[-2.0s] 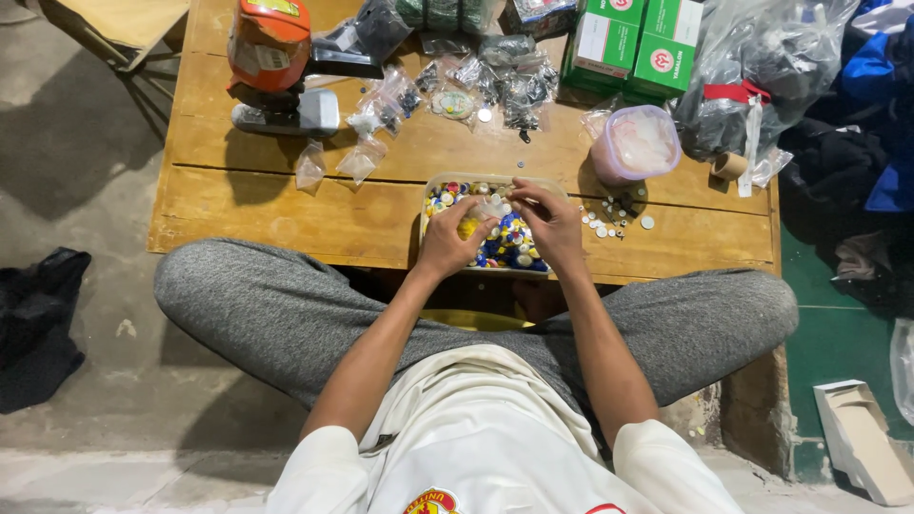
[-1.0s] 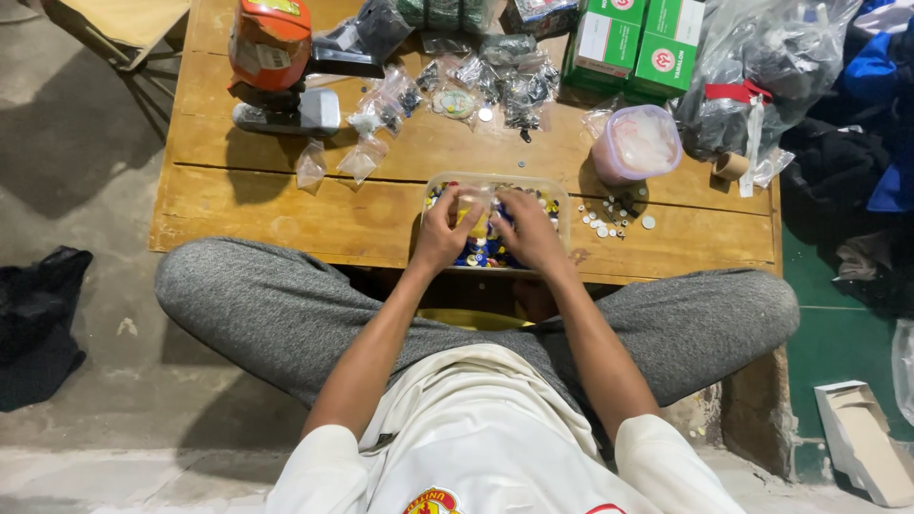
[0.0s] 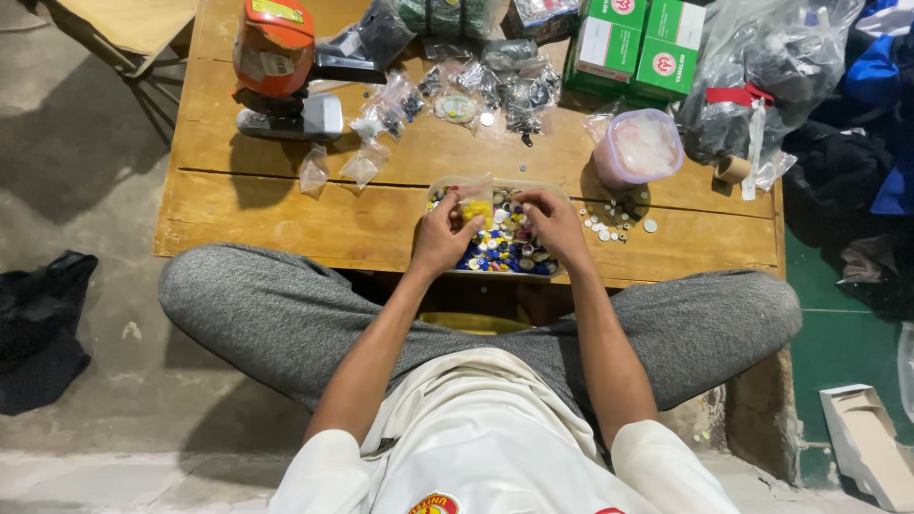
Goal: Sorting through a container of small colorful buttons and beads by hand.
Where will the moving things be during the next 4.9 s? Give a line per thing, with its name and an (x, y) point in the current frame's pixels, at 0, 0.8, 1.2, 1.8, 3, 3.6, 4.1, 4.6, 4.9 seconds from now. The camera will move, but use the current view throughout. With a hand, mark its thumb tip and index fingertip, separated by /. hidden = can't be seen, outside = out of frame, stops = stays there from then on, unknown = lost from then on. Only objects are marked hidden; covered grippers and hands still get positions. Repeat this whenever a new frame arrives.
small clear plastic bag of yellow buttons: (476, 204) (473, 201) (475, 214) (483, 225) (472, 214) stops
left hand: (485, 219)/(475, 196) (483, 214)/(473, 210) (491, 224)/(476, 196) (499, 230)/(497, 210) (492, 217)/(479, 203) (481, 210)/(473, 201) (483, 210)/(473, 201) stops
right hand: (524, 208)/(516, 195) (503, 219)/(501, 217) (504, 226)/(498, 216) (503, 215)/(505, 204) (518, 200)/(510, 191) (519, 222)/(503, 203) (499, 230)/(494, 222) (499, 233)/(499, 225) (512, 209)/(513, 195)

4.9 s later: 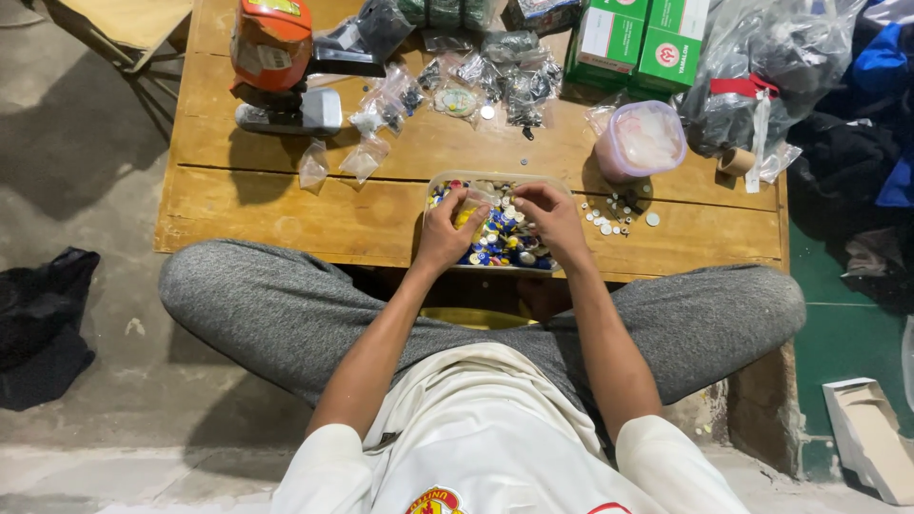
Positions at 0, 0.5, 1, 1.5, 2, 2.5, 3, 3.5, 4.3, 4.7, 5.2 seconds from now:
left hand: (488, 209)/(479, 197) (508, 224)/(494, 204) (501, 217)/(491, 197) stops
right hand: (514, 204)/(515, 189) (508, 205)/(511, 191) (502, 232)/(502, 216) (504, 229)/(500, 213) (520, 209)/(510, 192) (510, 212)/(503, 200) (512, 213)/(505, 199) (521, 203)/(510, 191) (515, 210)/(502, 196) stops

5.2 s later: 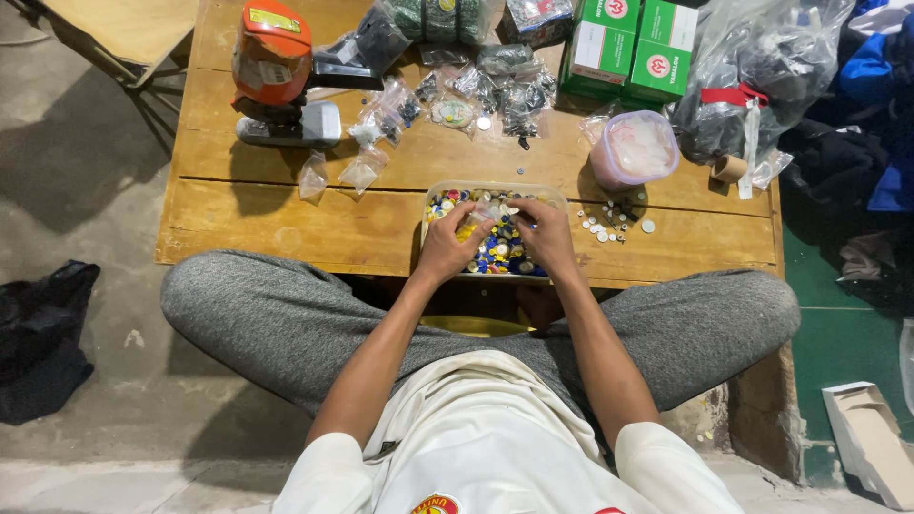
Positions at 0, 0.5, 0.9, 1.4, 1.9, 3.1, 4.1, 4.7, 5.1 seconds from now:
left hand: (497, 224)/(486, 208) (503, 237)/(496, 216) (500, 236)/(497, 215) (491, 235)/(485, 205) (491, 229)/(476, 205) (482, 217)/(472, 196) (482, 217)/(469, 202) (490, 220)/(471, 201) (499, 224)/(489, 209)

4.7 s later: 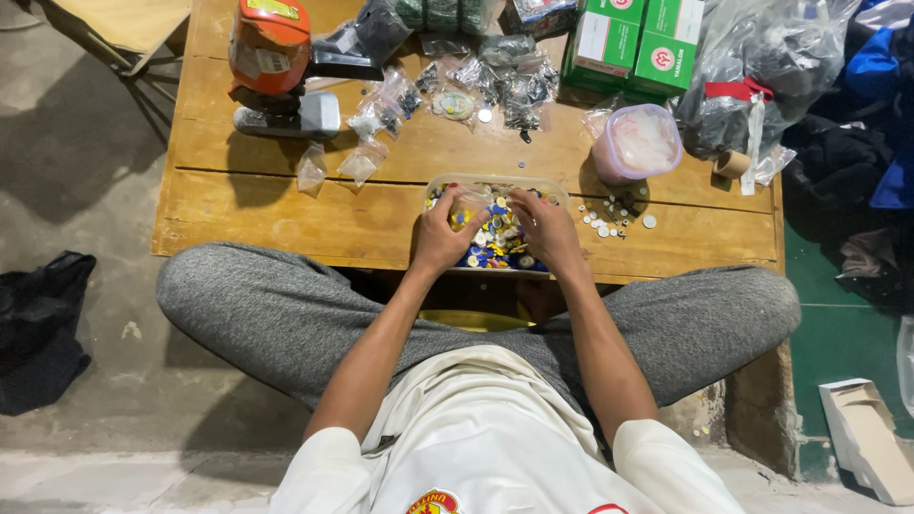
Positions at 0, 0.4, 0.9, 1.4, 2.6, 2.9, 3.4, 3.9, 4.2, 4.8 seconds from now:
small clear plastic bag of yellow buttons: (467, 207) (478, 216) (485, 224) (484, 224) (481, 218) stops
left hand: (490, 215)/(471, 195) (499, 218)/(490, 203) (499, 235)/(498, 214) (502, 235)/(497, 214) (499, 225)/(490, 214) stops

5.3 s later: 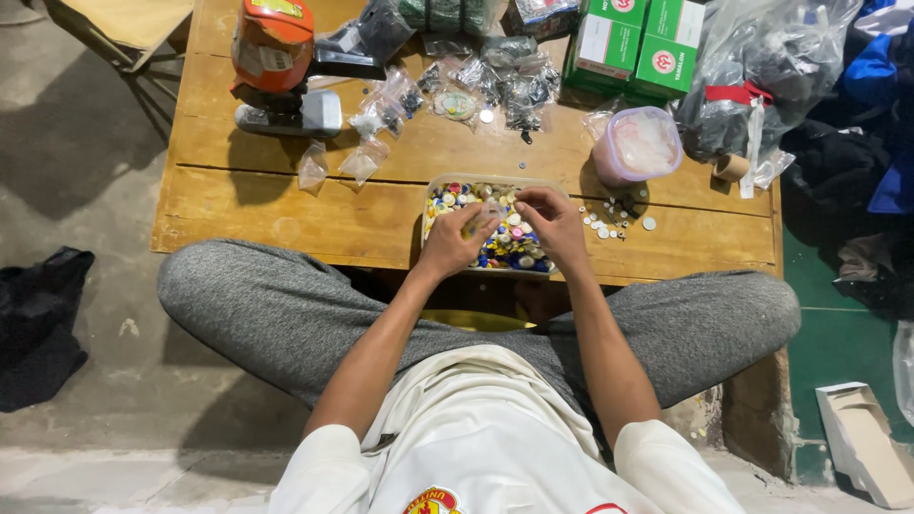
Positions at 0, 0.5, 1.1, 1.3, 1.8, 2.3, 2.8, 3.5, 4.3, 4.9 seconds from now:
small clear plastic bag of yellow buttons: (483, 217) (483, 217) (476, 209) (476, 208) (472, 208) (468, 208) (466, 209) (466, 209) (468, 210) (473, 213)
left hand: (499, 225)/(495, 214) (503, 226)/(497, 211) (494, 226)/(481, 196) (496, 225)/(479, 205) (495, 221)/(479, 198) (495, 215)/(479, 194) (489, 213)/(477, 191) (487, 213)/(469, 193) (489, 209)/(484, 195) (493, 214)/(488, 198)
right hand: (515, 206)/(517, 192) (523, 201)/(517, 194) (505, 225)/(502, 210) (506, 218)/(503, 206) (515, 206)/(517, 201) (528, 195)/(523, 192) (529, 208)/(522, 195) (500, 224)/(500, 217) (518, 210)/(518, 194) (520, 212)/(514, 203)

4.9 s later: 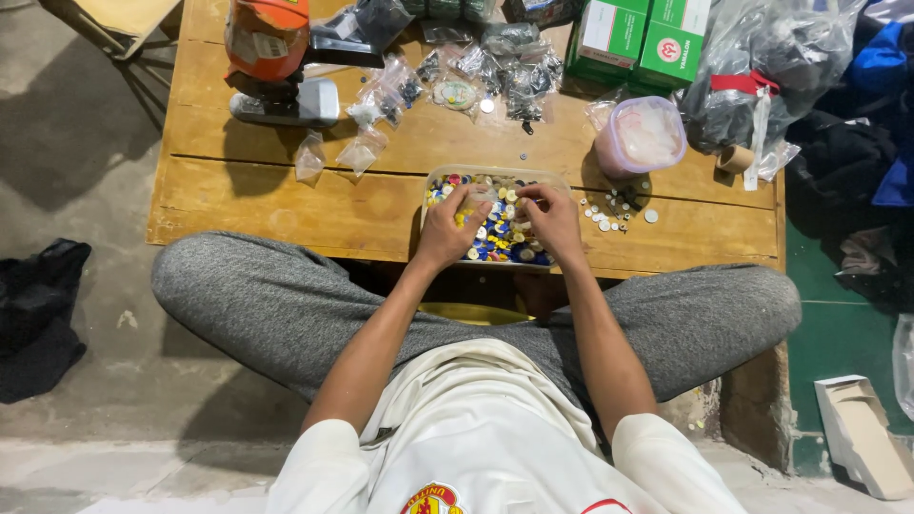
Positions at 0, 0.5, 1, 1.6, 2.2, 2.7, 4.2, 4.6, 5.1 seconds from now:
small clear plastic bag of yellow buttons: (473, 204) (479, 211) (485, 216) (475, 199) (468, 196) (464, 196) (482, 221) (474, 210) (477, 205)
left hand: (493, 205)/(488, 189) (501, 214)/(498, 199) (501, 224)/(497, 202) (489, 214)/(477, 183) (486, 208)/(472, 184) (482, 204)/(465, 191) (499, 228)/(494, 204) (497, 211)/(490, 204) (492, 212)/(487, 188)
right hand: (521, 203)/(515, 194) (514, 195)/(515, 182) (512, 199)/(511, 187) (503, 227)/(495, 214) (526, 199)/(519, 185) (523, 202)/(516, 185) (501, 207)/(502, 197) (530, 212)/(526, 202) (502, 232)/(499, 209)

